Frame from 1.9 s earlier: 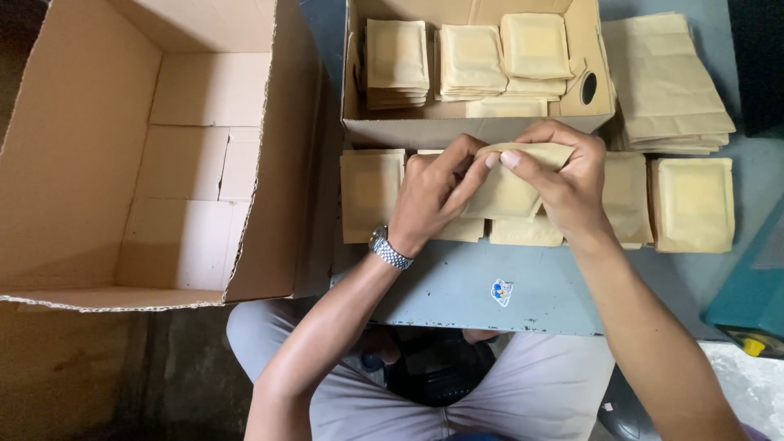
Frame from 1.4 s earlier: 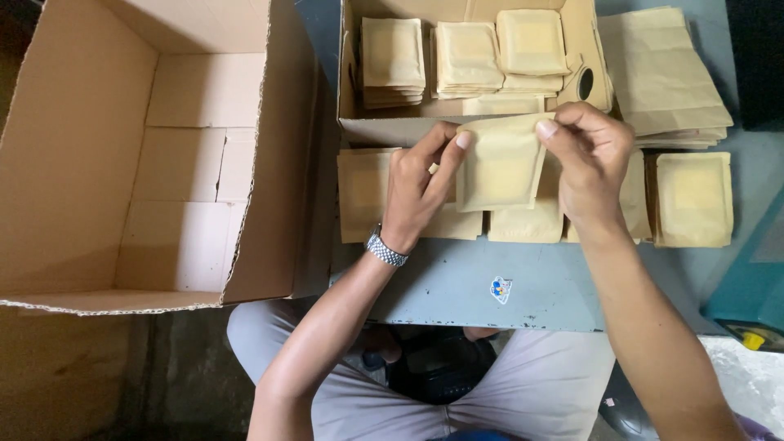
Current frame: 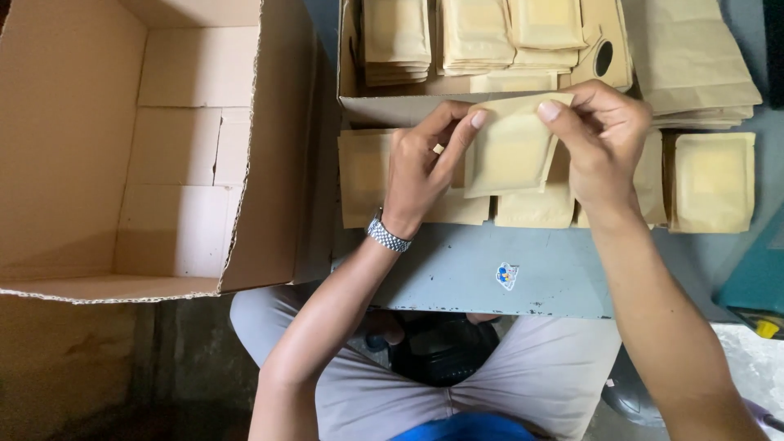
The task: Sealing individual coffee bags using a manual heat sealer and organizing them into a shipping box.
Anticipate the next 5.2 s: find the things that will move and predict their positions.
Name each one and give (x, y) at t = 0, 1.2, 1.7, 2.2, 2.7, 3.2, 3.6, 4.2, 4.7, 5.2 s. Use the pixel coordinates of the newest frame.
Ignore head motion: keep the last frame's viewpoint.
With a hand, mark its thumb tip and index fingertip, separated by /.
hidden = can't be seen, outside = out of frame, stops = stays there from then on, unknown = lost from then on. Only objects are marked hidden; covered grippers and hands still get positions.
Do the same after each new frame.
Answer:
kraft paper coffee sachet: (512, 146) (527, 137) (507, 136) (510, 128) (496, 140) (503, 157) (494, 141) (525, 92) (527, 88) (527, 80)
left hand: (479, 122)/(481, 125) (471, 115)/(488, 95) (462, 106)/(456, 62) (481, 126)/(480, 116) (462, 105)/(465, 65) (487, 115)/(480, 76) (470, 119)/(453, 83) (491, 132)/(466, 64) (484, 132)/(461, 67) (484, 133)/(465, 71)
right hand: (544, 104)/(548, 110) (535, 121)/(541, 126) (528, 132)/(522, 102) (523, 125)/(549, 56) (507, 137)/(512, 95) (501, 151)/(505, 106) (517, 136)/(525, 115) (502, 143)/(508, 104) (530, 115)/(529, 93) (518, 135)/(538, 73)

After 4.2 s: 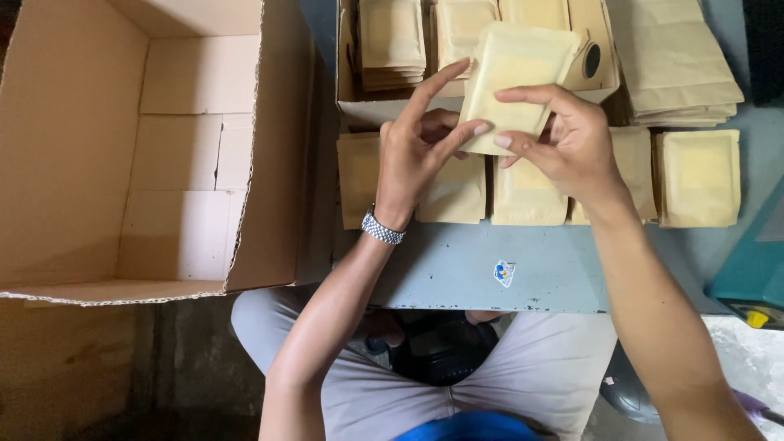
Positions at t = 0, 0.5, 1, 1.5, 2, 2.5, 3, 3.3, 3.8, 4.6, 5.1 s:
kraft paper coffee sachet: (518, 88) (520, 84) (520, 76) (503, 93) (460, 121) (378, 192) (368, 186) (369, 186) (369, 183) stops
left hand: (486, 127)/(461, 62) (479, 127)/(457, 65) (480, 128)/(460, 68) (459, 119)/(442, 72) (425, 150)/(415, 124) (355, 211)/(345, 189) (339, 201)/(332, 183) (340, 212)/(334, 178) (362, 208)/(344, 174) (367, 230)/(351, 174) (366, 232)/(356, 178)
right hand: (497, 138)/(501, 101) (523, 111)/(521, 90) (512, 130)/(530, 71) (503, 159)/(518, 88) (484, 156)/(485, 118) (397, 213)/(390, 186) (386, 210)/(379, 179) (386, 242)/(375, 194) (372, 235)/(372, 206) (395, 226)/(379, 189) (396, 227)/(377, 192)

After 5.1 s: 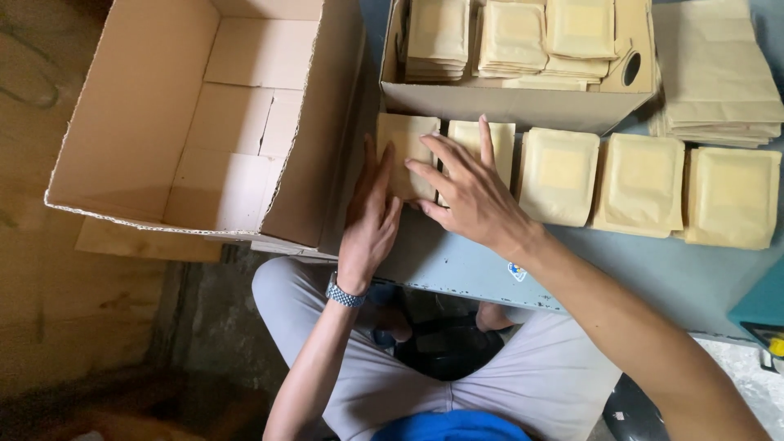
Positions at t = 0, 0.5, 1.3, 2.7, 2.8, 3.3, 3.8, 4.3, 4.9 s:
kraft paper coffee sachet: (407, 156) (406, 156) hidden (430, 169) stops
kraft paper coffee sachet: (545, 83) (545, 83) (545, 83) (545, 83) (545, 83) (545, 83) (545, 83) (517, 86) (522, 88)
left hand: (395, 199)/(393, 147) (395, 199)/(392, 147) (447, 124)/(446, 70) (412, 85)/(412, 87) (413, 87)/(413, 90) (422, 88)/(421, 93) stops
right hand: (423, 201)/(410, 164) (423, 200)/(407, 164) (488, 131)/(489, 102) (452, 81)/(424, 86) (458, 81)/(429, 85) (561, 82)/(562, 92) (557, 91)/(539, 97) (533, 107)/(504, 107) (545, 84)/(512, 93)

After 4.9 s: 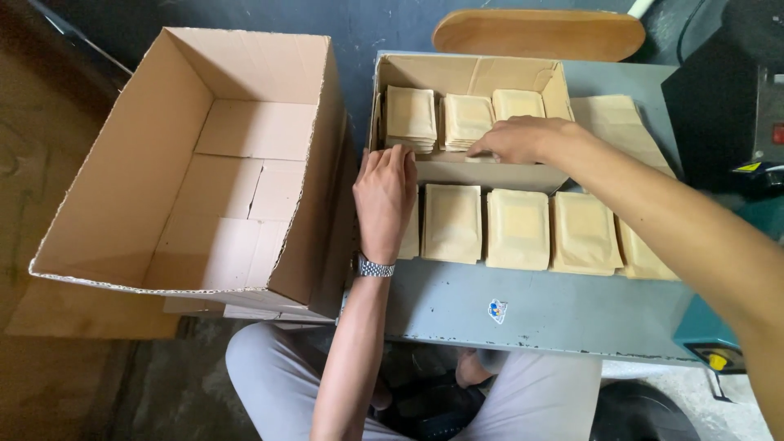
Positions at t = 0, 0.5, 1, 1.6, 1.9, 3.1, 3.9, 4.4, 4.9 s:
kraft paper coffee sachet: (485, 157) (490, 156) (506, 151) (516, 152) (523, 144) (477, 172) (453, 170) (467, 178) (455, 170)
left hand: (408, 158)/(410, 160) (408, 158)/(410, 158) (410, 159)/(413, 157) (409, 159)/(411, 159) (408, 157)/(409, 161) (435, 163)/(436, 179) (401, 155)/(419, 169) (419, 158)/(432, 172) (404, 156)/(422, 168)
right hand: (499, 154)/(474, 161) (507, 157)/(485, 159) (524, 158)/(511, 147) (534, 166)/(524, 158) (540, 152)/(533, 150) (502, 154)/(512, 176) (479, 172)/(491, 203) (512, 152)/(508, 172) (492, 165)/(497, 182)

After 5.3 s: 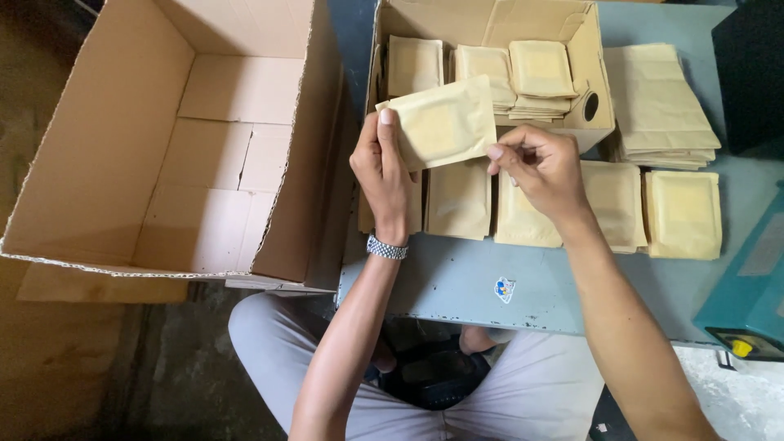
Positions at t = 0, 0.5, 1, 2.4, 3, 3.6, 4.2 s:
kraft paper coffee sachet: (440, 124) (455, 120) (461, 126) (474, 143) (466, 138) (459, 135) (458, 142)
left hand: (375, 116)/(400, 131) (397, 121)/(407, 125) (406, 126)/(413, 125) (423, 127)/(434, 127) (411, 124)/(423, 122) (401, 128)/(414, 122) (399, 139)/(410, 131)
right hand: (490, 144)/(496, 160) (509, 138)/(509, 151) (512, 145)/(511, 157) (517, 129)/(520, 146) (525, 124)/(517, 139) (501, 147)/(508, 168) (507, 156)/(510, 169)

